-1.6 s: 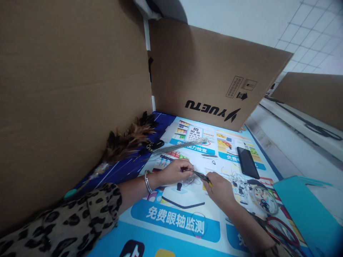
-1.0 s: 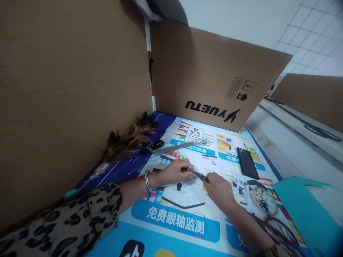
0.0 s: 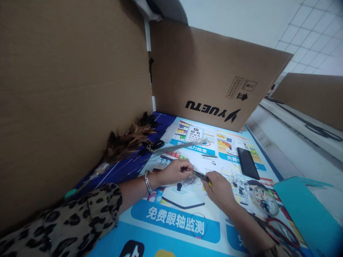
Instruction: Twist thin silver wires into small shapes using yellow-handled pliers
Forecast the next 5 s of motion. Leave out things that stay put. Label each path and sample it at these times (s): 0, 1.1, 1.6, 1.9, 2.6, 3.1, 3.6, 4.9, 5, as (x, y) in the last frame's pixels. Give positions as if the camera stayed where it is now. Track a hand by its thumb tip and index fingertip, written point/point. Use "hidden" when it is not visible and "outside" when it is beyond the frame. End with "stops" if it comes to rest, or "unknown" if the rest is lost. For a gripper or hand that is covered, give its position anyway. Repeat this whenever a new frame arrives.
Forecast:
yellow-handled pliers: (204, 178) hidden (204, 178) (204, 178) (204, 178) (204, 178) (204, 178) (233, 152) (236, 151)
thin silver wire piece: (193, 171) (192, 171) (192, 171) (192, 171) (192, 171) (192, 171) (192, 170) (220, 160) (224, 162)
left hand: (191, 172)/(193, 175) (190, 172)/(192, 175) (190, 172)/(192, 174) (191, 172)/(192, 174) (191, 172)/(191, 174) (191, 172)/(192, 175) (191, 173)/(192, 175) (219, 165)/(215, 169) (223, 166)/(220, 169)

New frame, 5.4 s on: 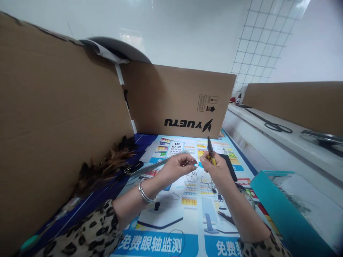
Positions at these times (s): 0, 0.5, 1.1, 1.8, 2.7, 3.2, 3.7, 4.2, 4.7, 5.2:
yellow-handled pliers: (211, 152) (211, 154) (197, 160) (190, 176) (185, 184) stops
thin silver wire piece: (198, 163) (192, 161) (188, 170) (174, 176) (170, 177) stops
left hand: (196, 167)/(195, 165) (184, 163)/(186, 161) (184, 174)/(186, 173) (169, 175)/(169, 179) (165, 175)/(168, 177) stops
right hand: (202, 158)/(204, 159) (202, 158)/(205, 160) (189, 167)/(193, 169) (186, 179)/(187, 182) (184, 186)/(184, 184) stops

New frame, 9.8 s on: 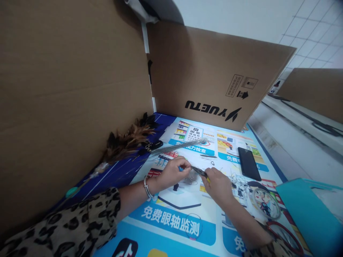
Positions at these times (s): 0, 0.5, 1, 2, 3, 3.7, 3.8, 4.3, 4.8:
thin silver wire piece: (191, 167) (192, 166) (191, 164) (183, 155) (187, 162) stops
left hand: (188, 168)/(189, 171) (189, 164)/(189, 166) (189, 163)/(190, 165) (180, 152)/(181, 155) (185, 156)/(184, 160) stops

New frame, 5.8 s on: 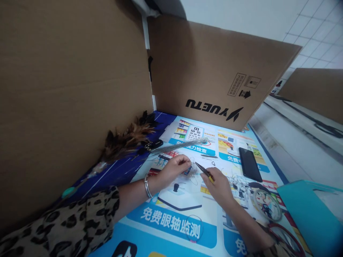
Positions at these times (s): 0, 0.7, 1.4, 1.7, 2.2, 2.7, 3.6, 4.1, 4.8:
thin silver wire piece: (192, 167) (196, 172) (197, 173) (197, 174) (196, 174) (186, 160) (181, 163) stops
left hand: (192, 163)/(190, 166) (196, 171)/(195, 169) (193, 172)/(196, 172) (193, 172)/(195, 174) (194, 172)/(193, 175) (183, 160)/(183, 161) (178, 162)/(175, 167) (179, 163)/(177, 168) (179, 164)/(177, 168)

